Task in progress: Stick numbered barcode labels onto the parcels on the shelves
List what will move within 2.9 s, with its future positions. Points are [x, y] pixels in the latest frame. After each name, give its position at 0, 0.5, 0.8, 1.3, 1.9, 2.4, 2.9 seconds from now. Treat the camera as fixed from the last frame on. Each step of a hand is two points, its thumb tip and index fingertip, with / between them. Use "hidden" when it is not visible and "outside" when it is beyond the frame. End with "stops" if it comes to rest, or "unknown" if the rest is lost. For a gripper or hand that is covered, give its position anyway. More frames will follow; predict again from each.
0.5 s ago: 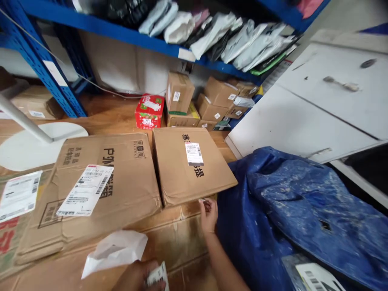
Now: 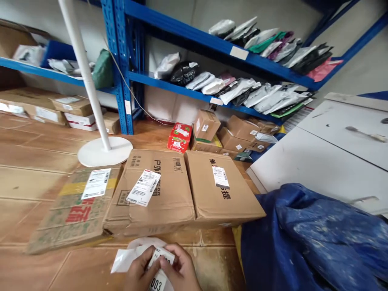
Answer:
strip of numbered barcode labels: [158, 275] [137, 288] [134, 285] [135, 290] outside [71, 287] outside
small white barcode label: [164, 256] [146, 261] [143, 262] [166, 234] stops
small white barcode label: hidden hidden hidden hidden [112, 270] [77, 265] [103, 244]
left hand: [162, 254]/[160, 262] [147, 249]/[142, 261] [145, 250]/[141, 259] outside [101, 275]/[107, 281] [72, 257]/[74, 273] [80, 280]/outside
right hand: [166, 259]/[165, 253] [147, 254]/[149, 257] [145, 257]/[147, 257] [168, 229]/[172, 228] [115, 272]/[118, 266] [79, 257]/[85, 262] [100, 241]/[109, 241]

